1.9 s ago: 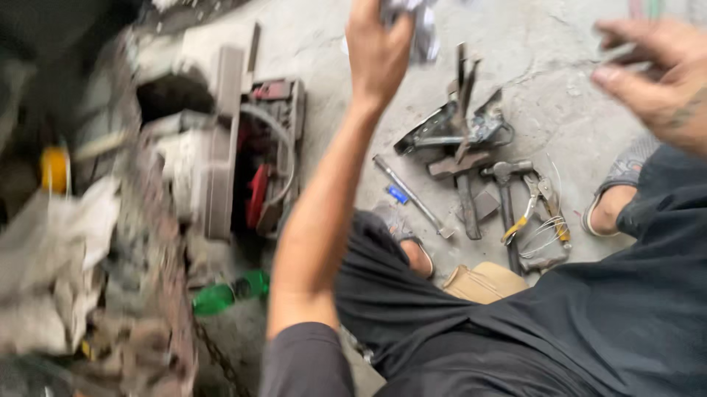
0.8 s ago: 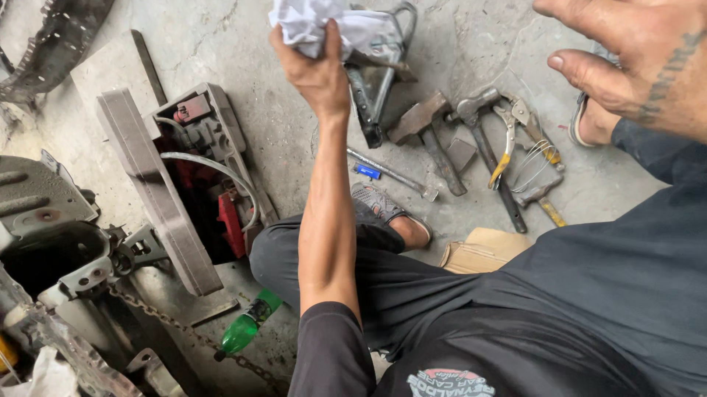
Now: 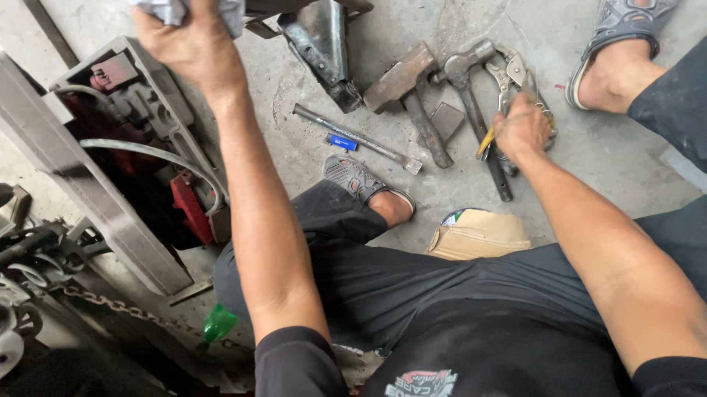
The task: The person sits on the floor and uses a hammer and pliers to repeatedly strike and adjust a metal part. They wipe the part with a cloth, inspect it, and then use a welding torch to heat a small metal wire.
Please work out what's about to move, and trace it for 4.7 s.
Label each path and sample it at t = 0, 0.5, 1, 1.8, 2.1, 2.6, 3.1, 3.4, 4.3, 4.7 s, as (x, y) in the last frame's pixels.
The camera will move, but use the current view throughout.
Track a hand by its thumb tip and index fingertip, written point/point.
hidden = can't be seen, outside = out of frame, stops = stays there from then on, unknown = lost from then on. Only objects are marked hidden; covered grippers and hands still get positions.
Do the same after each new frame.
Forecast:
white cloth rag: (204, 11) (243, 46) (236, 37) (222, 20) (206, 14) outside (196, 4) (224, 19) (330, 101) (398, 147)
rusty C-clamp locking pliers: (298, 9) hidden hidden (284, 3) outside outside (286, 23) (296, 41) (377, 70) (420, 90)
yellow-handled hammer: (540, 190) (543, 190) (546, 191) (358, 83) (341, 72) (347, 68) (340, 59) (349, 58) (411, 86) (445, 87)
bent sheet-metal bracket: (320, 50) (324, 66) (318, 58) (306, 43) (306, 34) (302, 23) (304, 17) (325, 35) stops
coil of thin wire: (544, 116) (528, 124) stops
left hand: outside (203, 4)/(201, 30) unknown
right hand: (484, 106)/(506, 91) (536, 172)/(546, 160) (515, 174)/(541, 172) (383, 129)/(386, 92) (373, 110)/(373, 83) (367, 108)/(371, 82) (359, 89)/(366, 75) (366, 88)/(373, 67) (409, 109)/(411, 112) (436, 88)/(432, 97)

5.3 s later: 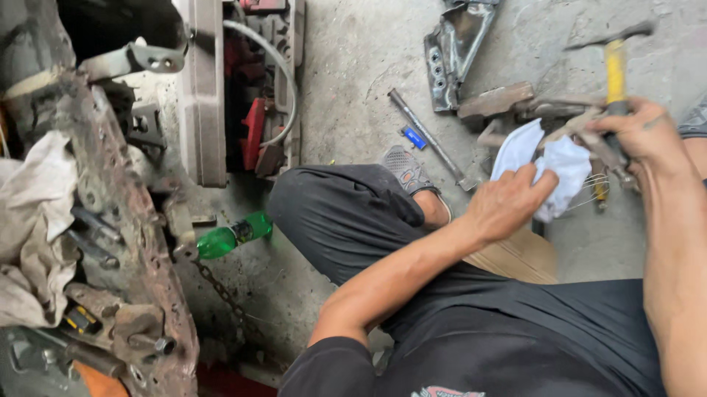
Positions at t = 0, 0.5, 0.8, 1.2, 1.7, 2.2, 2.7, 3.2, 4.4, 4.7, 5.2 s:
white cloth rag: (547, 165) (500, 150) (502, 164) (481, 176) stops
rusty C-clamp locking pliers: (574, 121) (571, 116) (581, 94) (610, 94) (624, 83) (641, 78) (626, 84) stops
yellow-handled hammer: (615, 72) (633, 86) (643, 74) (682, 69) (647, 71) (605, 74) (579, 64) (575, 69) (534, 65) (525, 79) (510, 71)
yellow-handled locking pliers: (599, 187) (599, 187) (599, 187) (599, 187) (573, 185) (548, 101) (517, 128) (453, 111) (409, 74) (393, 27) (413, 26)
coil of thin wire: (591, 187) (591, 187) (591, 187) (591, 187) (594, 187) (527, 165) (555, 157) (580, 150) stops
left hand: (535, 195)/(546, 181) (479, 164)/(479, 151) (478, 194)/(482, 159) (551, 193)/(551, 171) (555, 201)/(549, 206) (528, 149)/(531, 129) (535, 151)/(516, 113) (466, 122)/(470, 130) (416, 96)/(393, 74) (385, 65)/(361, 12) (386, 45)/(383, 27)
right hand: (587, 118)/(589, 103) (585, 113)/(601, 90) (603, 65)/(620, 49) (641, 64)/(653, 71) (678, 71)/(701, 53) (568, 110)/(573, 91) (530, 118)/(550, 91) (527, 110)/(544, 91) (512, 110)/(515, 104) (510, 118)/(512, 106) (498, 106)/(498, 100)

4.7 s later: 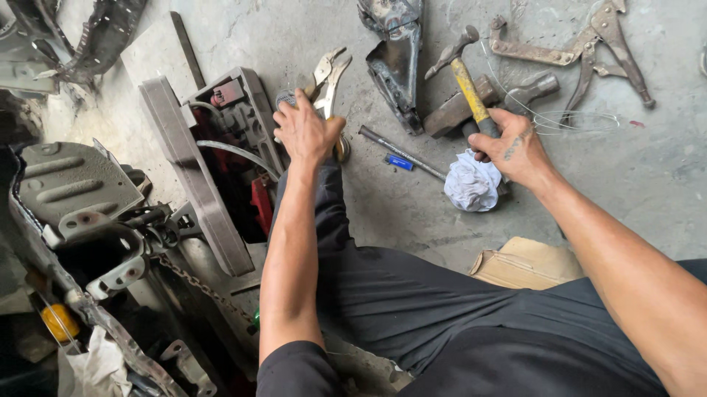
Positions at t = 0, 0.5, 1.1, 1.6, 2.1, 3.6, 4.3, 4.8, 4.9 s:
yellow-handled hammer: (468, 88) (447, 91) (424, 91) (488, 72) (442, 140) (439, 149) (462, 136) stops
yellow-handled locking pliers: (328, 86) (349, 71) (337, 86) (347, 126) (384, 125) (384, 134) (379, 129) (368, 148) (370, 146)
bent sheet-metal bracket: (394, 61) (394, 61) (388, 74) (397, 102) (431, 114) (425, 122) stops
left hand: (335, 122)/(295, 87) (332, 99)/(322, 84) (323, 114)/(311, 98) (336, 155)/(321, 140) (370, 158)/(359, 141) (376, 167)/(361, 150) (367, 160)/(362, 151) (369, 181)/(369, 169) (370, 182)/(373, 164)
right hand: (467, 134)/(468, 117) (447, 132)/(450, 120) (433, 125)/(442, 99) (487, 111)/(491, 87) (467, 178)/(467, 151) (460, 182)/(463, 159) (484, 170)/(487, 144) stops

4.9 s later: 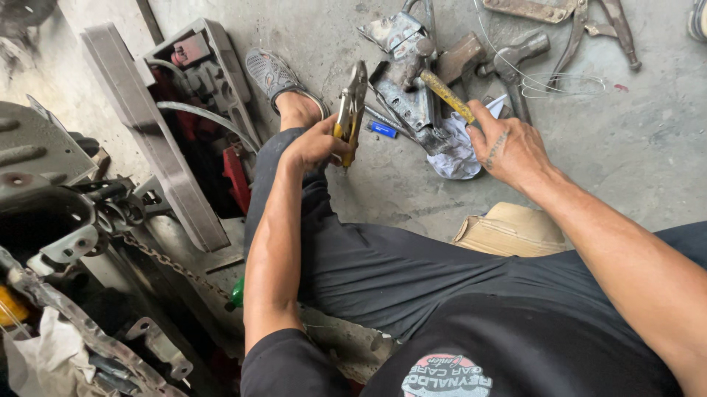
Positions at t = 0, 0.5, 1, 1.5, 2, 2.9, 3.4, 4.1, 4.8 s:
yellow-handled hammer: (445, 94) (442, 95) (443, 98) (462, 95) (468, 82) (470, 69) (449, 83) (445, 92) (488, 83)
yellow-handled locking pliers: (351, 108) (359, 92) (368, 92) (373, 90) (296, 81) (327, 173) (345, 102) (355, 95) (333, 108)
left hand: (351, 147)/(354, 128) (328, 147)/(343, 96) (331, 122)/(335, 100) (395, 112)/(359, 98) (292, 102)/(300, 106) (331, 171)/(361, 153) (356, 123)/(321, 101) (338, 116)/(326, 106) (316, 100)/(324, 100)
right hand: (471, 133)/(473, 103) (468, 130)/(471, 101) (468, 132)/(471, 102) (479, 130)/(483, 100) (486, 118)/(491, 89) (484, 110)/(487, 84) (472, 119)/(475, 94) (458, 126)/(464, 103) (347, 145)/(329, 108)

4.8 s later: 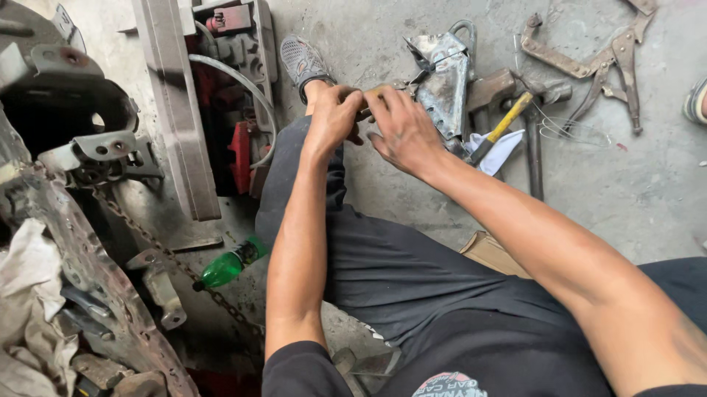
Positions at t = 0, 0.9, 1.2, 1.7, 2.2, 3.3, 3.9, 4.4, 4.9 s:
yellow-handled locking pliers: (381, 97) (403, 85) (401, 92) (390, 97) (364, 87) (356, 83) (362, 80) (369, 81) (394, 107)
left hand: (360, 89)/(364, 93) (398, 70)/(398, 65) (392, 77)/(390, 69) (385, 81)/(379, 78) (367, 91)/(360, 84) (358, 82)/(337, 93) (338, 90)/(340, 82) (391, 95)/(352, 63) (384, 120)/(370, 98)
right hand: (379, 138)/(374, 98) (404, 97)/(395, 81) (408, 105)/(384, 77) (407, 110)/(372, 75) (384, 105)/(363, 74) (369, 102)/(351, 68) (386, 116)/(353, 69) (374, 105)/(362, 82) (397, 113)/(382, 88)

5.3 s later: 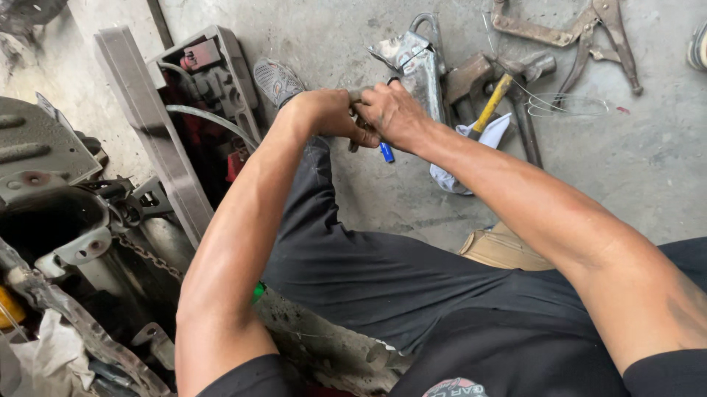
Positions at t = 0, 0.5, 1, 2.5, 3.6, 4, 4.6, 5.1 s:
yellow-handled hammer: (492, 105) (492, 103) (518, 91) (450, 115) (446, 128) (434, 110) (466, 125) (477, 100)
yellow-handled locking pliers: (358, 110) (370, 98) (363, 113) (361, 122) (362, 136) stops
bent sheet-metal bracket: (418, 75) (417, 89) (414, 92) (408, 87) (404, 100) (404, 102) stops
left hand: (366, 148)/(357, 125) (345, 124)/(334, 117) (343, 138)/(330, 131) (356, 153)/(341, 124) (357, 169)/(339, 133) (362, 174)/(341, 139) (363, 173)/(343, 142) (363, 172)/(347, 145)
right hand: (352, 124)/(355, 115) (472, 111)/(490, 127) (501, 110)/(505, 113) (477, 152)/(472, 112) (475, 161)/(460, 126) (466, 157)/(450, 122) (508, 175)/(484, 137) (505, 160)/(501, 115)

